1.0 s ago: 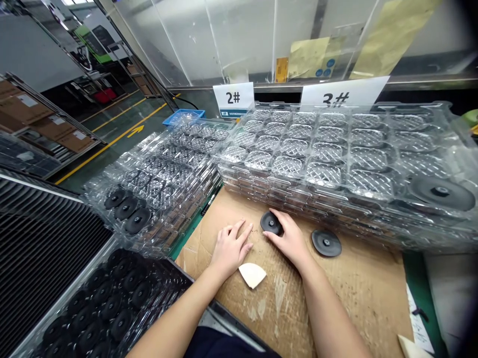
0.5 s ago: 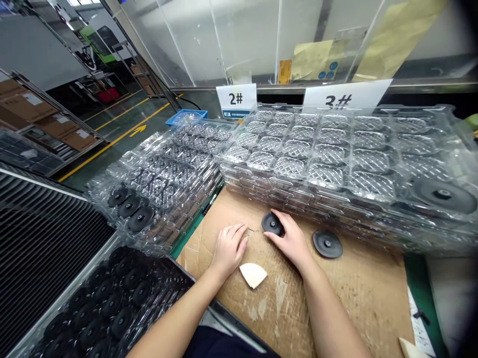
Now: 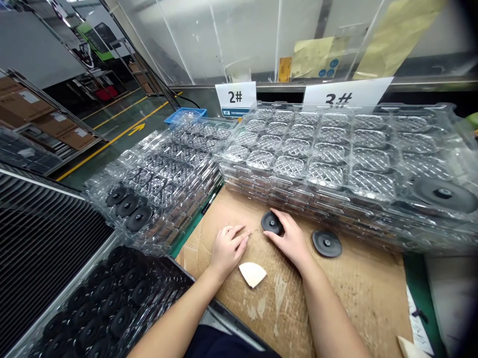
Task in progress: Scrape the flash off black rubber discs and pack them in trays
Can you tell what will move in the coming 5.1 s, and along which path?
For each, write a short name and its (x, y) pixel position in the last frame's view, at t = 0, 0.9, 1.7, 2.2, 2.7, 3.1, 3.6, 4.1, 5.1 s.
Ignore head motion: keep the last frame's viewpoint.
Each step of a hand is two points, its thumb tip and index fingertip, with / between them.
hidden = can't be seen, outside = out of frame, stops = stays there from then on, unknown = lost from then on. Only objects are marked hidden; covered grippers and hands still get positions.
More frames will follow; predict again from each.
left hand: (246, 241)/(249, 232) (248, 241)/(253, 228) (248, 242)/(252, 227) (247, 241)/(249, 232) (247, 241)/(252, 233) (246, 242)/(251, 234) (250, 242)/(254, 226) (248, 241)/(248, 221) (248, 240)/(253, 230)

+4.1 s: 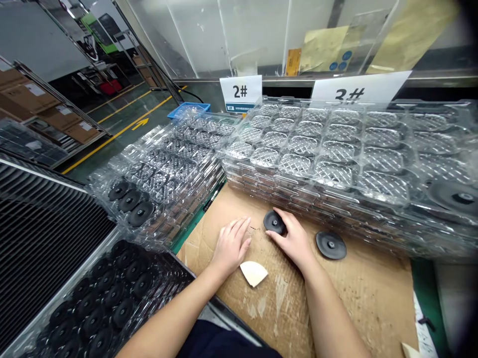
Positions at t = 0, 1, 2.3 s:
left hand: (250, 240)/(251, 220) (249, 238)/(255, 228) (249, 238)/(253, 230)

